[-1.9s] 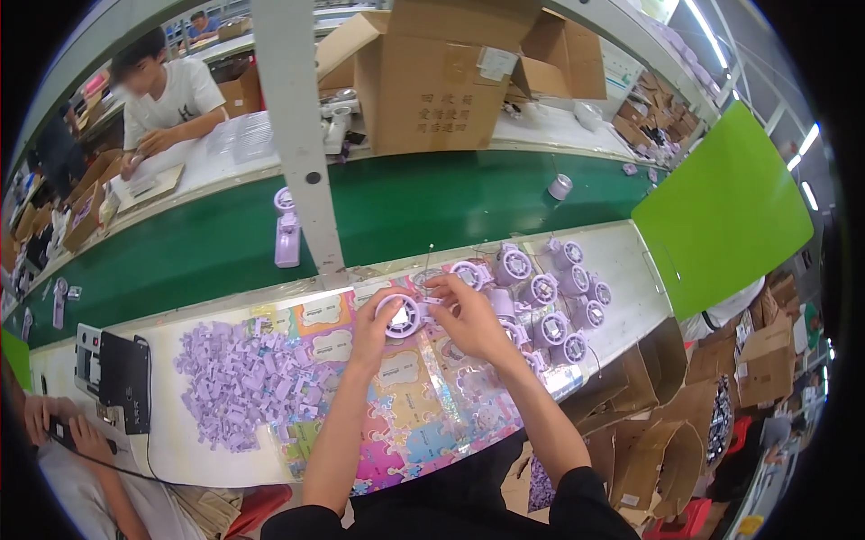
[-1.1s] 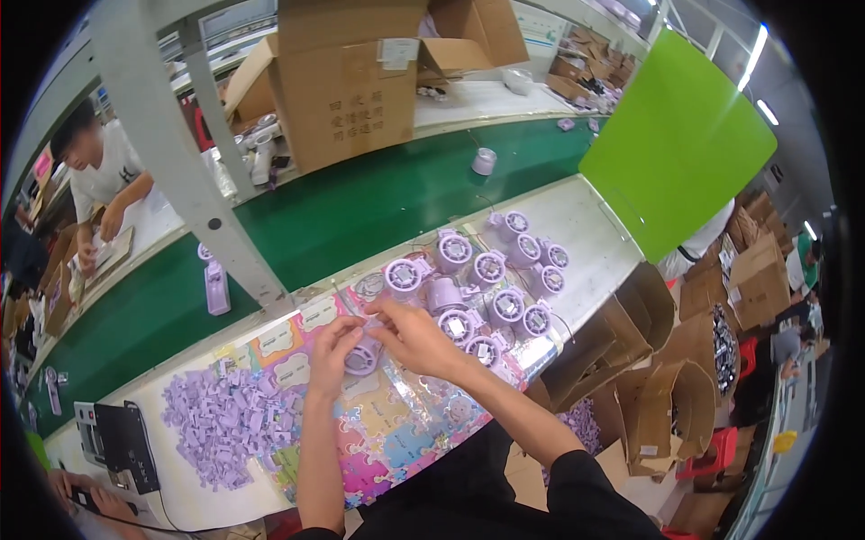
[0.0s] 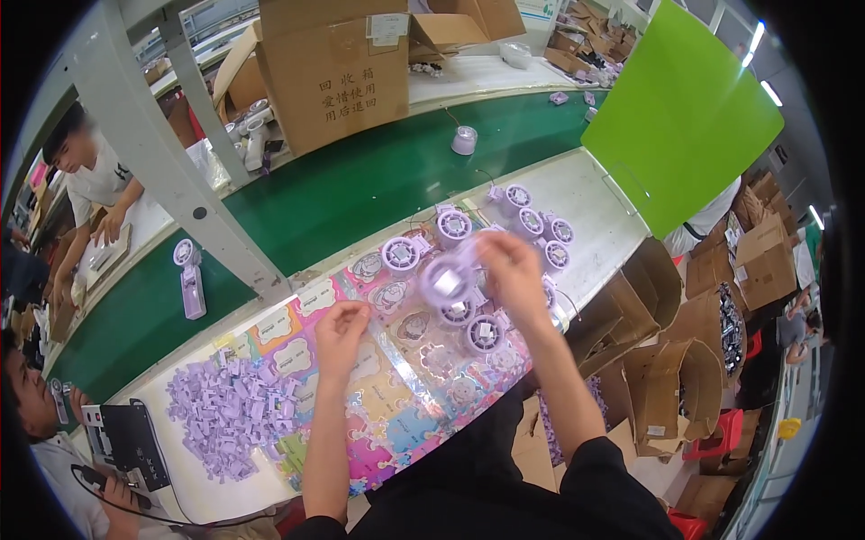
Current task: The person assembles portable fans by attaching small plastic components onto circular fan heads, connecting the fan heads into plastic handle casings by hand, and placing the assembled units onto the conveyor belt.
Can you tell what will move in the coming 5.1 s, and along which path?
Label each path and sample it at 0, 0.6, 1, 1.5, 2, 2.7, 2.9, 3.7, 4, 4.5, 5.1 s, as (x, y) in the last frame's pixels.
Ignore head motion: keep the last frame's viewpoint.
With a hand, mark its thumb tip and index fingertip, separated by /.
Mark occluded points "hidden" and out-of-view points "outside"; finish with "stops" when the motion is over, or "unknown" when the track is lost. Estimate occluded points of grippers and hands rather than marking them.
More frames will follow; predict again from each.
purple round fan head: (447, 281) (538, 227) (538, 226) hidden hidden (528, 224) stops
purple round fan head: (464, 140) (464, 140) (464, 140) (435, 144) (387, 154) (339, 310) (333, 310) (333, 311) (335, 313) (334, 317) (331, 323)
small purple plastic clip: hidden hidden hidden hidden hidden hidden hidden hidden (253, 364) (365, 284) (382, 327)
left hand: (363, 309)/(365, 306) (377, 315)/(375, 311) (364, 310)/(362, 307) (379, 312)/(376, 308) (379, 306)/(375, 300) (338, 298)/(351, 279) (333, 304)/(341, 277) (348, 304)/(344, 284) (358, 305)/(351, 284) (370, 323)/(353, 296) (359, 330)/(360, 308)
right hand: (479, 246)/(471, 240) (545, 229)/(547, 228) (544, 229)/(552, 214) (454, 168)/(453, 140) (412, 178)/(415, 146) (287, 407)/(265, 392) (279, 397)/(264, 384) (278, 385)/(270, 376) (272, 377)/(257, 365) (373, 289)/(363, 276) (396, 326)/(384, 316)

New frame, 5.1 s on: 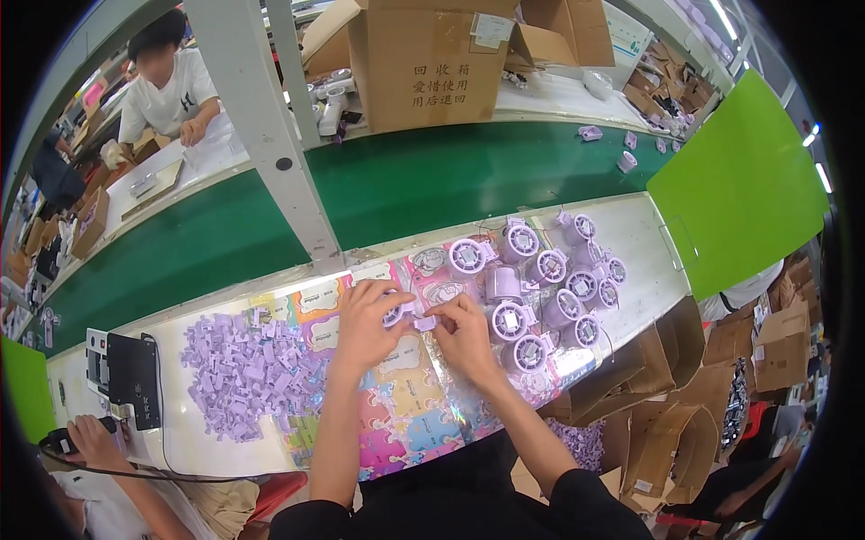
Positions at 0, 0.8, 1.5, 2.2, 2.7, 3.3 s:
purple round fan head: (393, 312) (379, 297) (392, 309) (398, 309) (395, 306) (399, 356)
small purple plastic clip: (424, 323) (434, 343) (441, 325) (421, 305) (412, 308) (415, 338)
left hand: (403, 322)/(409, 300) (387, 307)/(393, 285) (398, 315)/(405, 293) (400, 318)/(407, 294) (396, 320)/(404, 289) (414, 360)/(400, 327)
right hand: (438, 325)/(429, 312) (432, 344)/(437, 326) (448, 316)/(445, 307) (427, 319)/(431, 288) (418, 324)/(411, 296) (421, 344)/(418, 316)

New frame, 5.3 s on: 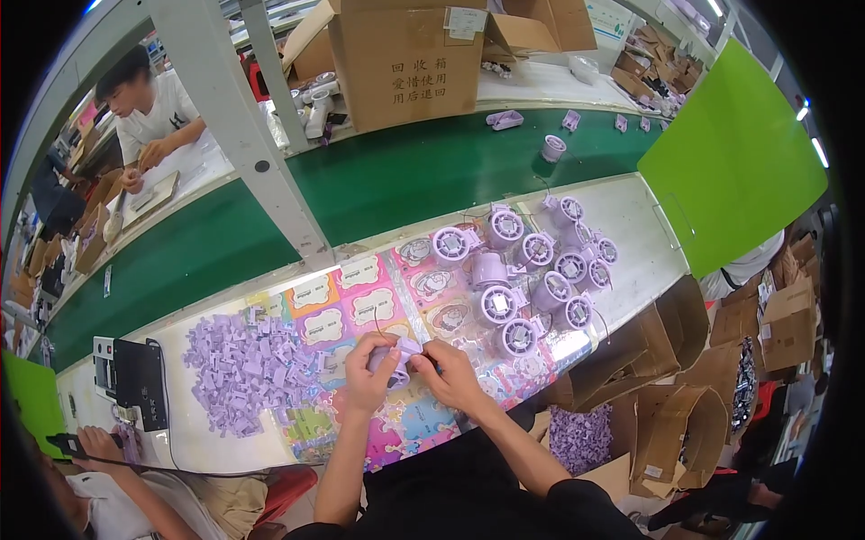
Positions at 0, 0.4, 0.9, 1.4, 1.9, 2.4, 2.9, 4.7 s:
purple round fan head: (391, 363) (390, 365) (389, 364) (388, 361) (389, 359) (391, 360) (479, 271) (523, 270)
purple round fan head: (553, 147) (553, 147) (553, 147) (553, 147) (553, 147) (553, 147) (553, 147) (454, 162)
small purple plastic clip: (408, 347) (408, 348) (407, 347) (403, 341) (399, 339) (400, 340) (494, 244) hidden
left hand: (395, 353)/(392, 346) (396, 353)/(392, 346) (394, 353)/(391, 344) (390, 348)/(388, 340) (385, 342)/(386, 335) (385, 342)/(385, 336) (482, 240)/(475, 239) (447, 184)/(445, 165)

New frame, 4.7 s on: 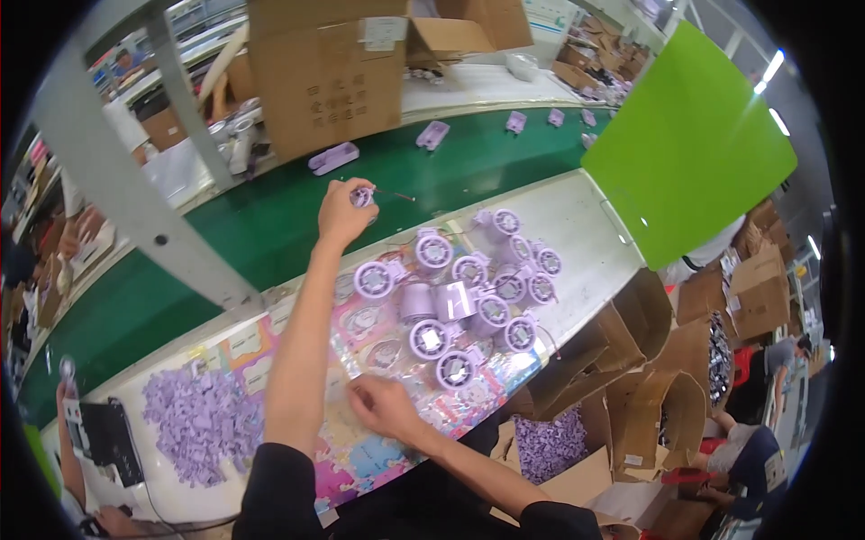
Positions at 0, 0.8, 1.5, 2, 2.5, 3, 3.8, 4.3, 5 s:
purple round fan head: (359, 197) (296, 472) (299, 448) (313, 458) (335, 452) (333, 384) (341, 365) (341, 379) (370, 420)
purple fan handle casing: (333, 158) (333, 158) (333, 158) (333, 158) (333, 158) (333, 158) (297, 184) (322, 218) (302, 366)
purple fan handle casing: (432, 135) (432, 135) (432, 135) (432, 135) (432, 135) (432, 135) (351, 158) (353, 190) (329, 315)
small purple plastic clip: hidden (250, 393) (319, 398) (333, 404) (352, 416) (361, 364) (353, 382) (357, 379) (364, 393)
left hand: (372, 209)/(368, 189) (327, 455)/(321, 444) (328, 432)/(303, 409) (341, 434)/(311, 419) (340, 421)/(341, 416) (313, 239)/(306, 228) (328, 155)/(322, 159) (335, 195)/(331, 196) (309, 348)/(293, 353)
right hand: (350, 394)/(353, 390) (270, 408)/(254, 397) (319, 410)/(329, 394) (328, 410)/(333, 401) (351, 427)/(346, 409) (366, 367)/(369, 349) (358, 386)/(359, 364) (365, 376)/(363, 362) (362, 367)/(357, 355)

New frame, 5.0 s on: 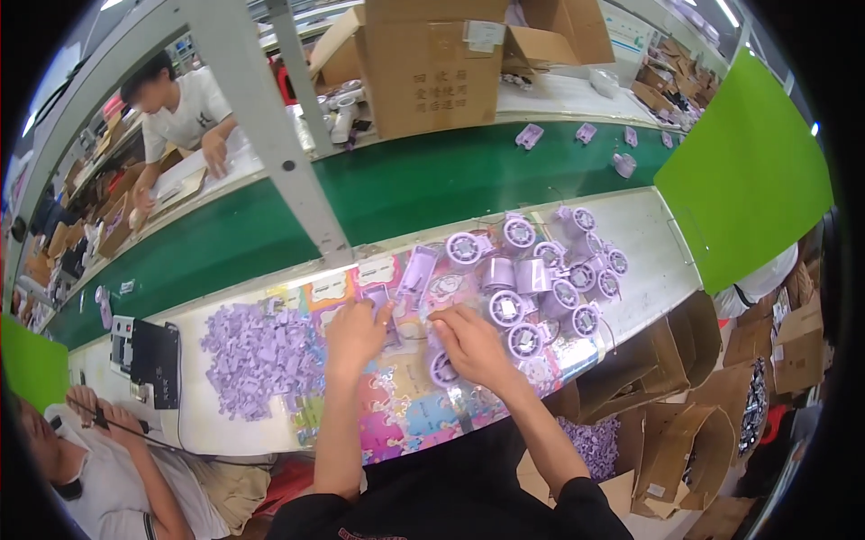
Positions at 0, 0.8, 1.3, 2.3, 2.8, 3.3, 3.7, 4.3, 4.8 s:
purple round fan head: (445, 364) (461, 376) (454, 363) (373, 328) (248, 209) (268, 210) (246, 209) stops
purple round fan head: (524, 342) (524, 342) (524, 342) (521, 344) (500, 356) (503, 360) (477, 376) (481, 394) (485, 382)
purple fan handle casing: (383, 316) (398, 356) (408, 370) (327, 365) (248, 247) (272, 243) (215, 253) stops
purple fan handle casing: (418, 271) (418, 271) (418, 271) (418, 271) (418, 271) (418, 271) (416, 271) (438, 339) (428, 356)
small purple plastic clip: (436, 350) (440, 369) (427, 367) hidden hidden hidden hidden hidden hidden
left hand: (389, 304)/(371, 309) (392, 375)/(395, 337) (414, 390)/(419, 352) (336, 352)/(335, 332) (247, 226)/(249, 233) (259, 234)/(250, 227) (388, 290)/(419, 277) (429, 362)/(434, 321) (421, 380)/(440, 339)
right hand: (438, 326)/(435, 317) (458, 390)/(459, 360) (460, 380)/(435, 362) (499, 366)/(521, 326) (482, 366)/(511, 342) (484, 372)/(514, 346) (471, 394)/(480, 356) (466, 409)/(470, 381) (469, 404)/(455, 381)

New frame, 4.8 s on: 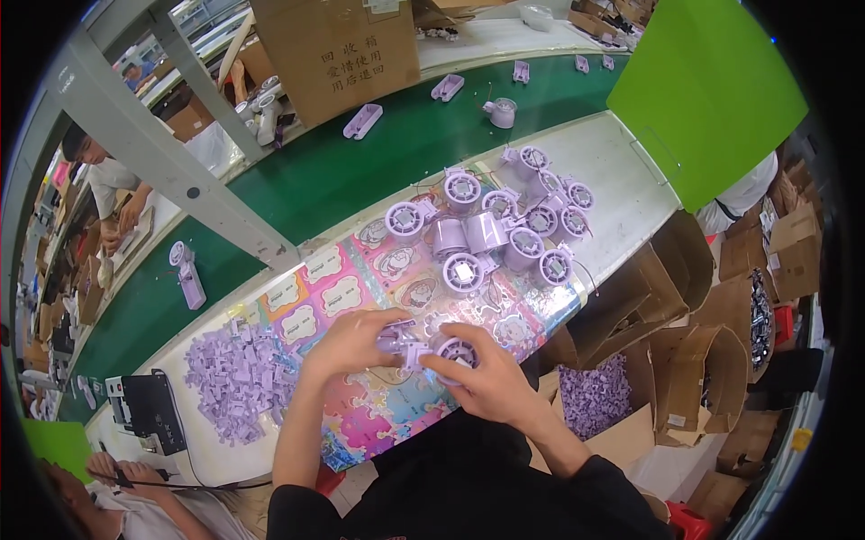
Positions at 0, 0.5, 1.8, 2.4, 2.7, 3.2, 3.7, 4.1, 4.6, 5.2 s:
purple round fan head: (454, 358) (446, 350) (342, 209) (261, 178) (260, 182) (233, 202) (233, 202) (233, 202) (233, 202) hidden
purple fan handle casing: (396, 339) (405, 352) (315, 254) (286, 215) (286, 209) (257, 221) (257, 221) (257, 221) (257, 221) hidden
purple fan handle casing: (362, 121) (362, 121) (362, 121) (362, 121) (362, 121) (321, 124) (342, 106) (345, 109) (340, 146) (340, 141)
purple fan handle casing: (447, 88) (447, 88) (447, 88) (447, 88) (447, 88) (447, 88) (447, 88) (390, 72) (383, 93) (370, 109)
small purple plastic clip: hidden hidden (322, 223) (275, 187) (278, 183) (263, 182) (263, 182) (263, 182) hidden hidden
left hand: (396, 364)/(406, 318) (409, 375)/(419, 332) (325, 233)/(327, 223) (277, 196)/(269, 200) (272, 200)/(252, 202) (302, 170)/(291, 160) (354, 128)/(333, 130) (351, 137)/(339, 141) (344, 174)/(336, 178) (346, 163)/(336, 160)
right hand: (448, 381)/(424, 363) (456, 374)/(425, 358) (438, 335)/(435, 325) (431, 340)/(430, 327) (435, 341)/(433, 329) (431, 348)/(432, 333) (433, 349)/(432, 334) (433, 344)/(436, 334) (437, 334)/(437, 326) (434, 332)/(436, 326)

